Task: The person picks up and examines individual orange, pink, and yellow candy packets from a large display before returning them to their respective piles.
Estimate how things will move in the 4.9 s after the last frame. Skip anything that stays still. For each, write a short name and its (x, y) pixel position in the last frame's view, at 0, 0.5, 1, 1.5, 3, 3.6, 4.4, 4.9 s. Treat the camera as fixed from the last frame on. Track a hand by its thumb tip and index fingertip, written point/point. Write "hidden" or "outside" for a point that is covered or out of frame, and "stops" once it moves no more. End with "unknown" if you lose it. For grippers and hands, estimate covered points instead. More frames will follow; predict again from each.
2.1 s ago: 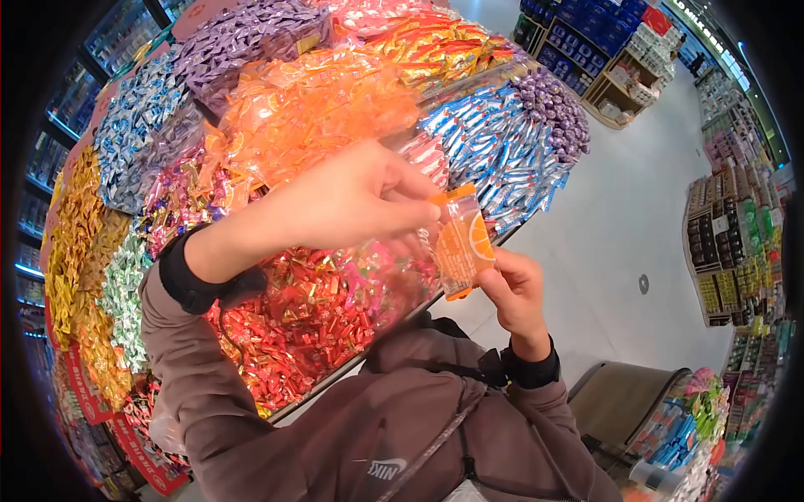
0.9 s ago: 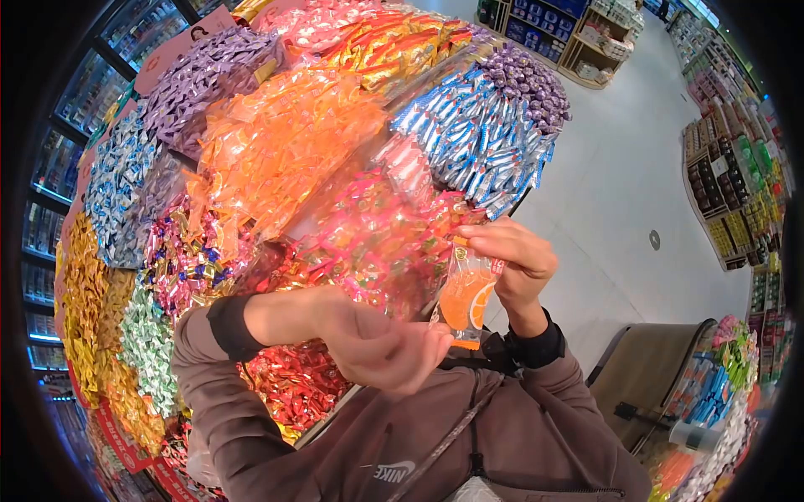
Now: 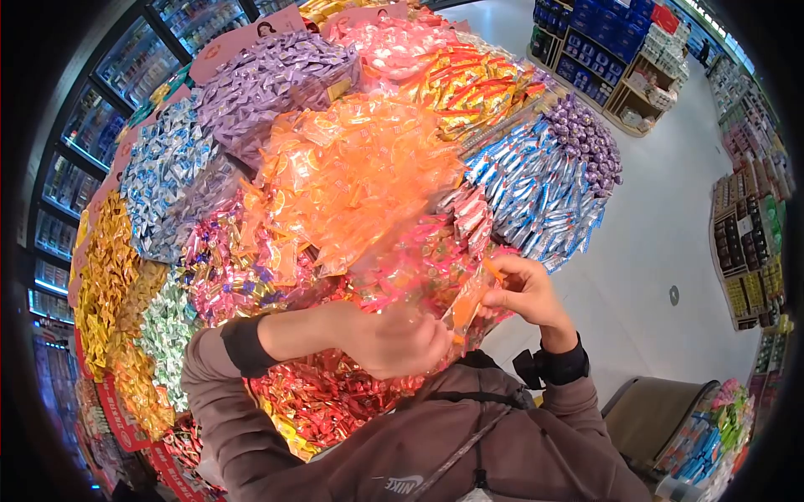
clear orange-slice candy packet: (469, 301) (388, 133) (364, 141) (359, 145) hidden hidden hidden hidden
left hand: (431, 335)/(442, 331) (352, 157)/(352, 139) (353, 179)/(353, 160) (355, 183)/(351, 163) (361, 168)/(356, 132) (361, 170)/(355, 135) (391, 95)/(394, 85) (403, 121)/(396, 109)
right hand: (484, 298)/(476, 277) (428, 124)/(428, 111) (392, 127)/(384, 115) (377, 141)/(377, 140) (382, 144)/(384, 141) (400, 133)/(403, 131) (466, 244)/(461, 235) (487, 248)/(480, 242)

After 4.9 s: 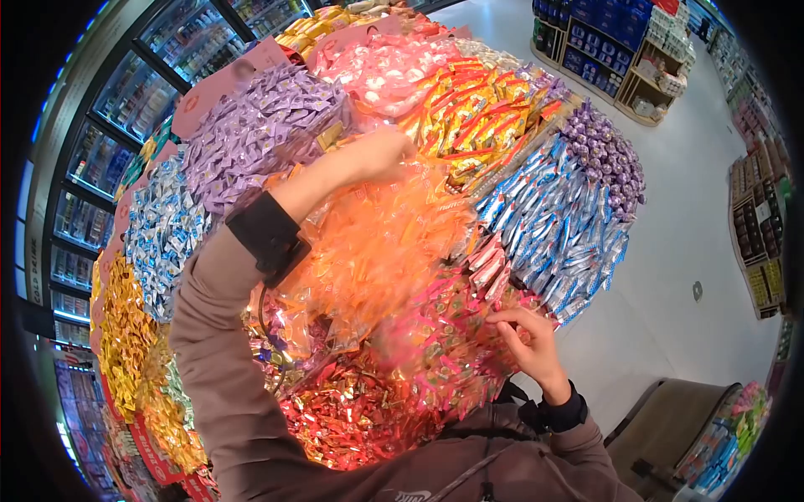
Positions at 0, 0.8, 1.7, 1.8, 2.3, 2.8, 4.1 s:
left hand: (403, 175)/(394, 162) (395, 178)/(378, 173) (429, 170)/(430, 149) (427, 177)/(430, 162) (462, 147)/(458, 135) (449, 175)/(441, 169) (319, 221)/(297, 181)
right hand: (501, 325)/(494, 319) (503, 305)/(496, 299) (511, 296)/(505, 289) (513, 296)/(506, 288) (512, 299)/(505, 291) (510, 297)/(503, 291) (490, 325)/(483, 321)

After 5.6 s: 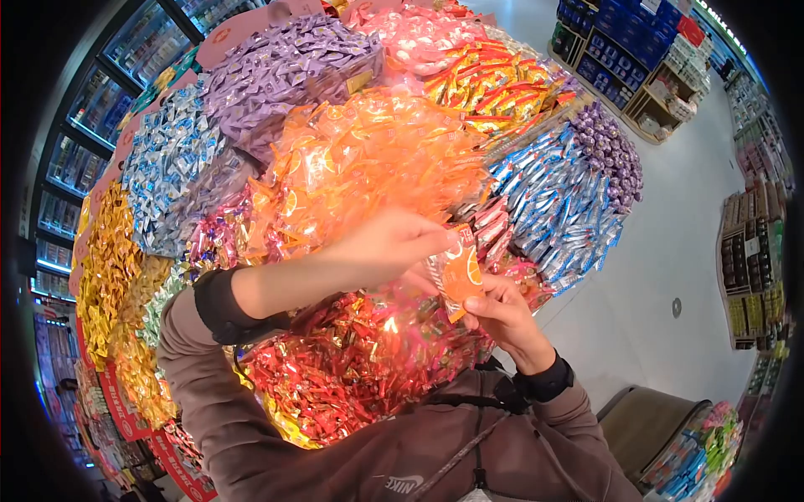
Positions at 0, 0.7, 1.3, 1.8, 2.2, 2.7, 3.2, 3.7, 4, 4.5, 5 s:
clear orange-slice candy packet: (457, 272) (428, 304) (311, 209) (328, 206) hidden hidden hidden hidden hidden hidden hidden
left hand: (451, 238)/(455, 256) (419, 305)/(406, 285) (293, 197)/(285, 190) (318, 211)/(305, 199) (332, 212)/(335, 198) (346, 202)/(339, 195) (348, 199)/(343, 191) (345, 196)/(342, 188) (347, 193)/(341, 188) (348, 197)/(343, 186) (297, 137)/(290, 125)
right hand: (467, 297)/(457, 303) (441, 321)/(439, 321) (368, 224)/(362, 207) (351, 230)/(358, 213) (364, 242)/(366, 226) (376, 242)/(362, 209) (501, 327)/(493, 310) (545, 396)/(541, 390) (531, 413)/(526, 406) (467, 387)/(460, 377) (463, 375)/(453, 366)

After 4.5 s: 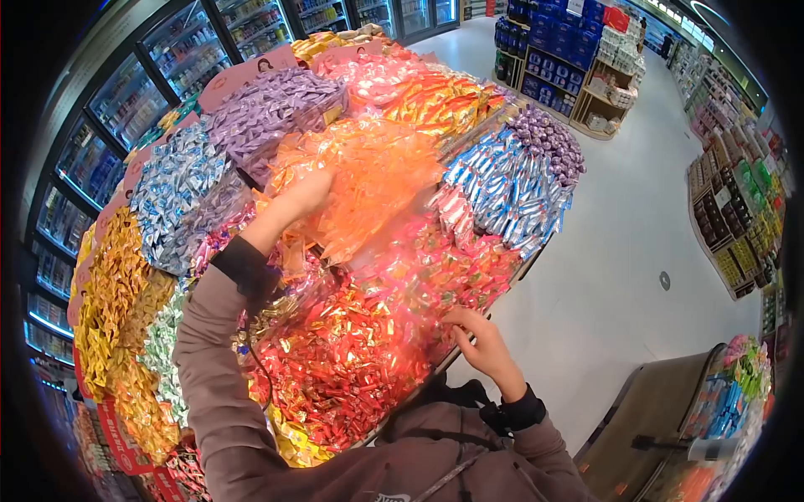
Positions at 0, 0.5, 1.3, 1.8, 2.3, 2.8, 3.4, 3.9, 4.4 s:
clear orange-slice candy packet: hidden hidden (303, 123) (413, 225) (415, 261) (412, 266) (377, 262) (304, 137) (321, 146)
left hand: (334, 192)/(329, 186) (294, 145)/(288, 138) (297, 121)/(295, 126) (381, 213)/(390, 230) (405, 232)/(407, 241) (403, 235)/(403, 244) (363, 259)/(360, 254) (296, 129)/(289, 124) (313, 143)/(305, 138)
right hand: (459, 329)/(450, 318) (452, 316)/(441, 307) (433, 299)/(423, 289) (427, 266)/(420, 248) (422, 282)/(409, 285) (417, 283)/(404, 285) (393, 283)/(390, 284) (350, 171)/(332, 157) (350, 178)/(341, 173)

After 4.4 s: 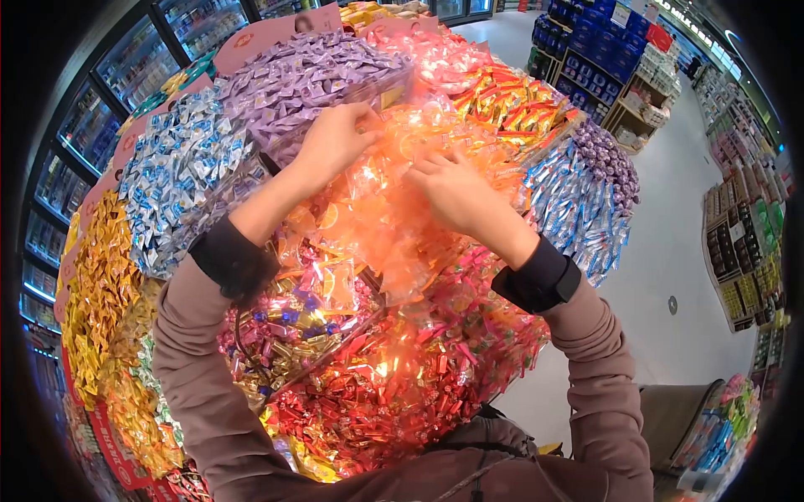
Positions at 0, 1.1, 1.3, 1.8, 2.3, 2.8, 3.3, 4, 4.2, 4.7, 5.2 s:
left hand: (382, 136)/(369, 126) (406, 173)/(396, 168) (405, 174)/(394, 169) (411, 170)/(400, 174) (398, 164)/(395, 161) (347, 105)/(347, 97) (341, 127)/(345, 111) (336, 63)/(333, 48) (292, 42)/(286, 35) (347, 108)/(346, 103) (351, 125)/(352, 121)
right hand: (429, 191)/(417, 182) (533, 311)/(510, 291) (547, 325)/(529, 308) (551, 329)/(535, 309) (560, 343)/(549, 326) (560, 338)/(550, 324) (559, 342)/(549, 328) (554, 338)/(542, 325) (558, 337)/(547, 321) (554, 335)/(542, 322) (561, 344)/(551, 333)

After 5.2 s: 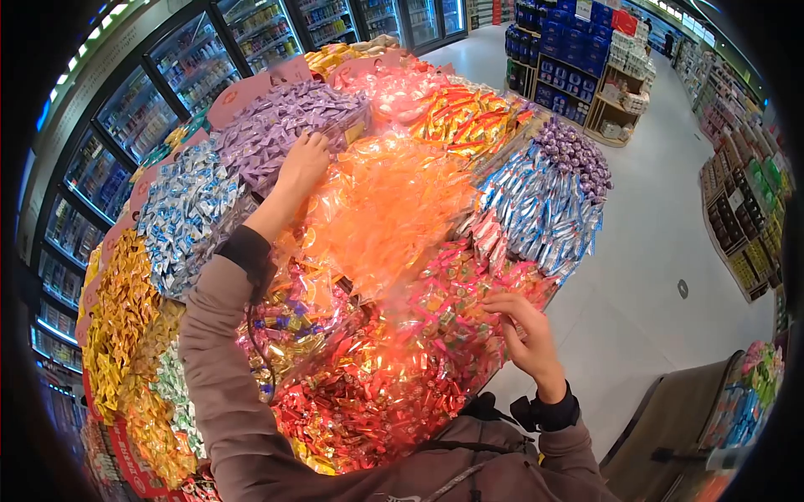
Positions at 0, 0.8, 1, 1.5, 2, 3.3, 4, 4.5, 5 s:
clear orange-slice candy packet: hidden (481, 293) (509, 312) (501, 308) (472, 325) (345, 241) hidden hidden hidden
left hand: (318, 161)/(318, 159) (472, 255)/(465, 253) (498, 281)/(493, 278) (493, 279)/(488, 276) (437, 338)/(436, 329) (337, 259)/(332, 254) (341, 255)/(342, 244) (330, 264)/(320, 252) (327, 228)/(324, 222)
right hand: (507, 320)/(490, 308) (501, 332)/(499, 306) (501, 344)/(494, 321) (495, 335)/(491, 318) (493, 325)/(488, 325) (364, 217)/(364, 204) (342, 217)/(339, 212) (344, 220)/(341, 220) (364, 229)/(363, 226)

